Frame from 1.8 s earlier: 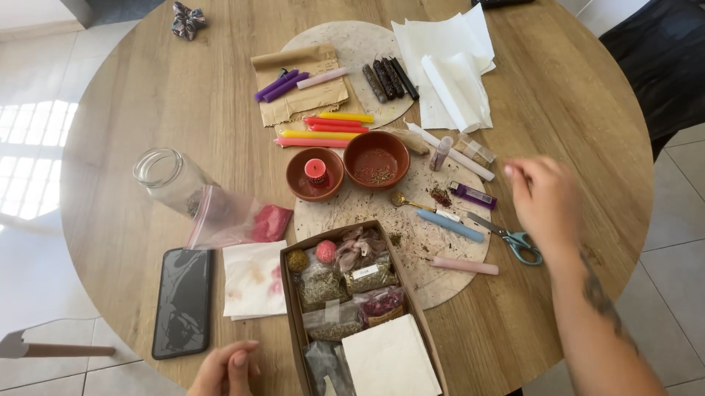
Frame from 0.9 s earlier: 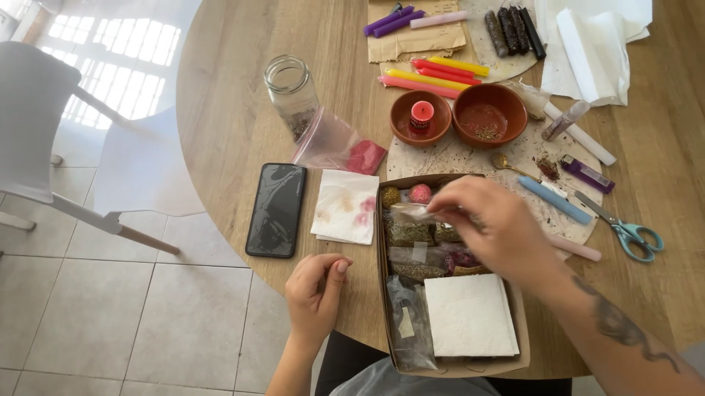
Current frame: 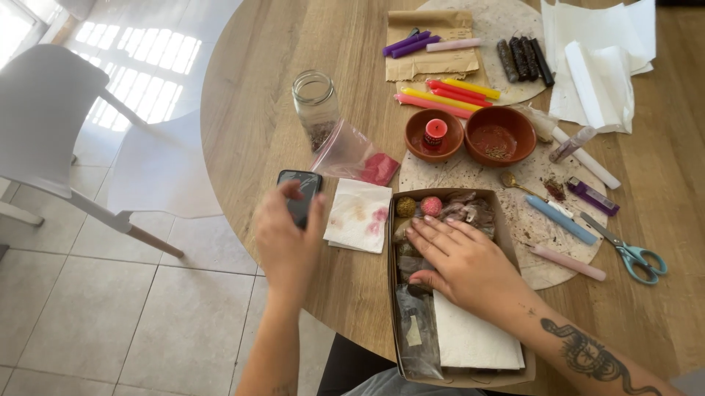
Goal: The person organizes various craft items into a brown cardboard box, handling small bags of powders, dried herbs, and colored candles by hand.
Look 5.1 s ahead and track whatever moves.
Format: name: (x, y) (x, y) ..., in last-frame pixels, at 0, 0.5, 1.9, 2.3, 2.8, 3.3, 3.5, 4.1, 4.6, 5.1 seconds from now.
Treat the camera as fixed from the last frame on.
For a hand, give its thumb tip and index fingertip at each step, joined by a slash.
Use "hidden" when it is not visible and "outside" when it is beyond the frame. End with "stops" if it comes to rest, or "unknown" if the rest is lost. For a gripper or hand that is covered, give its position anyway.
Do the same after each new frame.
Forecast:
small labelled bag of brown herbs: (405, 233) (426, 235) stops
zip bag of pink powder: (359, 157) (450, 130) (457, 213) (465, 203) (486, 193) (459, 237) (455, 244) (478, 250) (487, 268) (493, 261)
left hand: (322, 198)/(301, 189) (430, 123)/(429, 121) (446, 197)/(457, 200) (490, 251)/(472, 223) (490, 271)/(495, 235) (455, 234)/(455, 233) (449, 226)/(452, 231) (486, 240)/(484, 234) (503, 259)/(499, 259) (493, 279)/(490, 244)
right hand: (410, 276)/(408, 235) (495, 235)/(510, 189) (482, 245)/(479, 223) (497, 237)/(497, 216) (514, 226)/(510, 205) (471, 240)/(466, 233) (485, 237)/(477, 222) (523, 244)/(531, 237) (517, 267)/(524, 264) (564, 254)/(566, 249)

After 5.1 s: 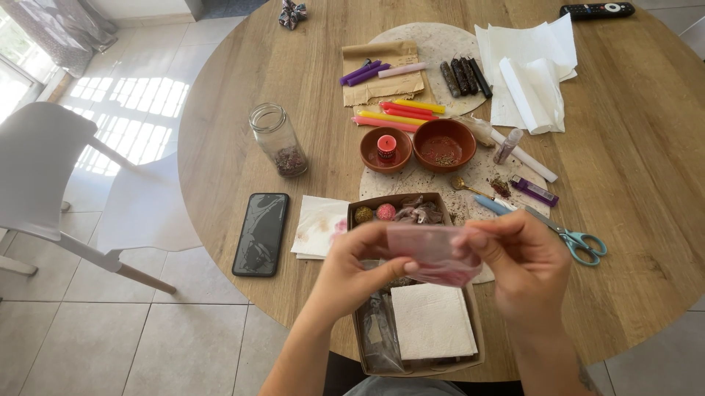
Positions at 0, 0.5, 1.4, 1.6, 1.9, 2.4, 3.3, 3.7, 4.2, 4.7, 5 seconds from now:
zip bag of pink powder: (432, 253) (427, 230) (433, 226) (431, 234) (447, 230) (443, 235) (433, 330) (436, 329) (425, 234) (413, 249) (409, 241)
left hand: (414, 263)/(412, 234) (416, 238)/(419, 222) (406, 235)/(417, 225) (415, 238)/(430, 232) (439, 254)/(444, 223) (425, 237)/(422, 224) (416, 316)/(412, 312) (411, 338)/(420, 311) (401, 228)/(405, 221) (420, 265)/(409, 222) (423, 277)/(401, 221)
right hand: (472, 235)/(475, 231) (423, 259)/(423, 237) (431, 258)/(431, 241) (446, 243)/(448, 229) (466, 231)/(464, 225) (475, 243)/(460, 218) (443, 319)/(433, 306) (438, 347)/(436, 307) (440, 239)/(432, 218) (410, 282)/(414, 235) (410, 293)/(414, 226)

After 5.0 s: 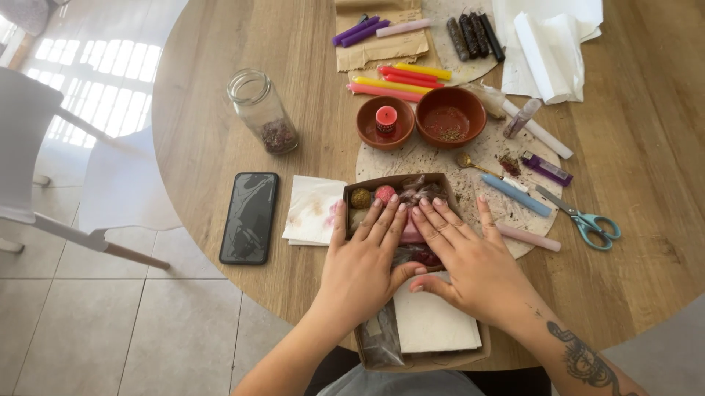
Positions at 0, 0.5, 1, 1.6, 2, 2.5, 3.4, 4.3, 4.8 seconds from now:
zip bag of pink powder: (411, 228) (431, 216) stops
small clear bag of tan powder: (491, 101) (490, 94) (441, 147) (460, 172) (458, 174) (443, 158) (428, 186) (420, 184) (427, 187)
left hand: (426, 269)/(402, 207) (330, 256)/(338, 241) (380, 209)/(367, 168) (459, 151)/(453, 144) (456, 169)/(447, 159) (425, 146)/(430, 152) (445, 172)/(441, 175) (437, 165)/(430, 166) (443, 163)/(440, 174)
right hand: (412, 285)/(417, 212) (491, 105)/(507, 96) (472, 136)/(467, 128) (478, 150)/(477, 150) (477, 156)/(475, 148) (443, 196)/(464, 178) (438, 204)/(450, 191) (445, 206)/(452, 192) (443, 202)/(448, 199)

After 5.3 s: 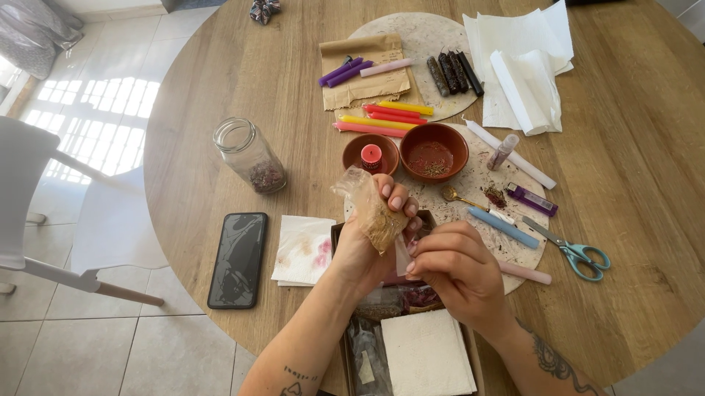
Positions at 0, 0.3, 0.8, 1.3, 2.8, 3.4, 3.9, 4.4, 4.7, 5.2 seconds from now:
small clear bag of tan powder: (376, 217) (418, 188) (406, 191) (429, 233) (436, 221) (439, 218) (423, 192) (433, 202) (435, 200) (434, 212)
small piece of tape: (402, 257) (468, 204) (499, 183) (488, 161) (483, 158) (485, 158) (497, 192) (432, 223) (428, 236) (436, 221)
left hand: (392, 192)/(385, 198) (396, 188)/(394, 188) (386, 188)/(384, 186) (409, 202)/(420, 193) (434, 226)/(432, 214) (435, 223)/(431, 207) (406, 201)/(402, 196) (416, 209)/(413, 198) (418, 209)/(417, 198) (427, 218)/(429, 207)
right hand: (416, 268)/(413, 267) (484, 212)/(485, 211) (516, 189)/(514, 178) (463, 216)/(502, 165) (468, 216)/(492, 162) (459, 209)/(494, 164) (512, 190)/(510, 181) (434, 232)/(443, 217) (435, 232)/(439, 224) (442, 217)/(448, 214)

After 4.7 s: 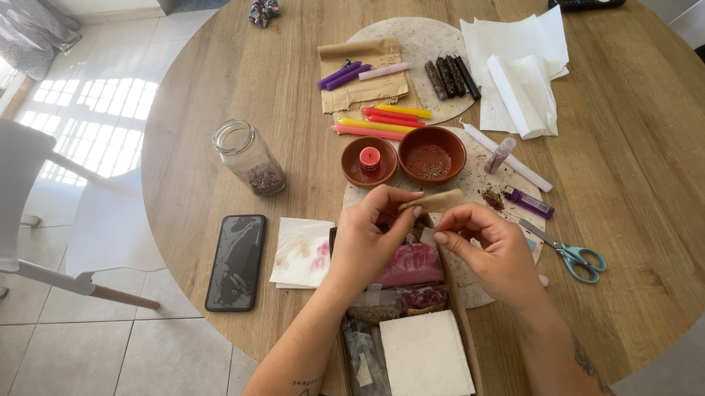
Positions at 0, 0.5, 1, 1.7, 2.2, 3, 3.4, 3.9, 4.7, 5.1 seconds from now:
small clear bag of tan powder: (436, 201) (434, 213) (453, 218) (424, 219) (453, 225) (360, 299) (383, 294) (371, 294) stops
small piece of tape: (428, 236) (437, 221) hidden hidden hidden hidden hidden hidden hidden hidden
left hand: (419, 210)/(418, 199) (428, 219)/(430, 207) (434, 224)/(437, 212) (404, 210)/(413, 204) (343, 324)/(345, 309) (348, 330)/(348, 316) (376, 338)/(373, 297) (343, 308)/(319, 257) (290, 294)/(289, 288) (316, 291)/(314, 274)
right hand: (435, 233)/(439, 225) (442, 218)/(448, 215) (439, 216)/(468, 193) (433, 226)/(433, 215) (451, 235)/(456, 229) (383, 332)/(361, 298) (388, 319)/(380, 259) (439, 274)/(445, 216) (571, 247)/(567, 232) (565, 252)/(570, 236)

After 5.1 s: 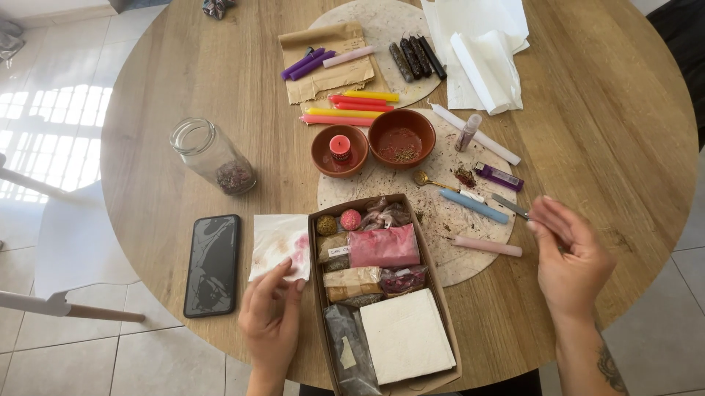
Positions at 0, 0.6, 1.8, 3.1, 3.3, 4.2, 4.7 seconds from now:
slim clear vial of dried herbs: (467, 132) (466, 118) (363, 341) (393, 352) (396, 355) (355, 314) (350, 318)
left hand: (297, 284)/(293, 268) (289, 285)/(301, 291) (287, 308)/(291, 296) (351, 379)/(364, 366) (329, 352)/(334, 328) (330, 337)/(321, 317) (310, 324)/(283, 271)
right hand: (538, 221)/(541, 205) (454, 138)/(466, 128) (371, 363)/(373, 351) (435, 350)/(392, 341) (431, 346)/(395, 334) (392, 317)/(387, 296) (432, 293)/(434, 229)

